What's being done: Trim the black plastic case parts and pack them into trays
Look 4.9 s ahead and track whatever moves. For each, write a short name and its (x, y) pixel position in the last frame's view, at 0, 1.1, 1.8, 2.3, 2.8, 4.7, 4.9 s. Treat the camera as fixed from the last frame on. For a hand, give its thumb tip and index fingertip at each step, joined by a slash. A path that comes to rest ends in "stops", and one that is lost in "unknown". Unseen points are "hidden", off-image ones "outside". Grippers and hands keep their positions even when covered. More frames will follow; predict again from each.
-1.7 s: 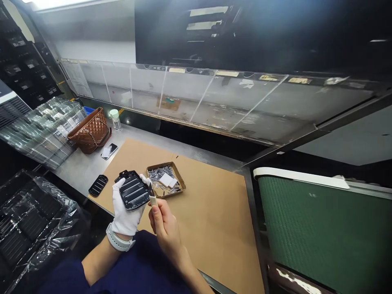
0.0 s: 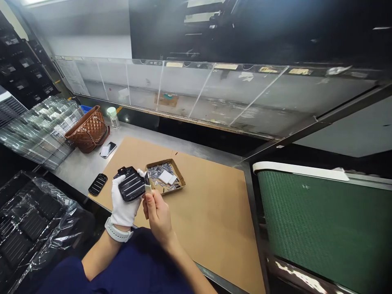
black ribbed plastic case part: (130, 184) (134, 189) (134, 192) (137, 198) (136, 200) (117, 199) (122, 210)
trimming knife with pale handle: (148, 188) (155, 201) (156, 203) hidden hidden (189, 190) hidden
right hand: (147, 194)/(146, 205) (142, 199)/(148, 191) (145, 205)/(147, 194) (149, 194)/(144, 178) (146, 194)/(139, 175) (178, 173)/(176, 170) (168, 175)/(170, 174)

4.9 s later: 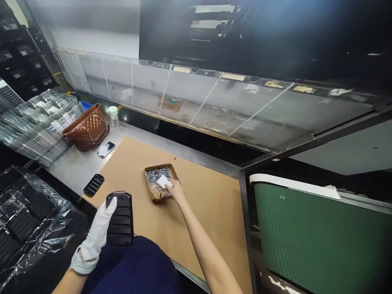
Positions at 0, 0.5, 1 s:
black ribbed plastic case part: (120, 218) (115, 210) (113, 209)
white sponge pad: (164, 182) (142, 177) (117, 191)
left hand: (118, 197)/(122, 195) (119, 212)/(124, 210) (119, 206)/(121, 208)
right hand: (166, 180)/(168, 179) (145, 186)/(145, 179) (119, 206)/(117, 195)

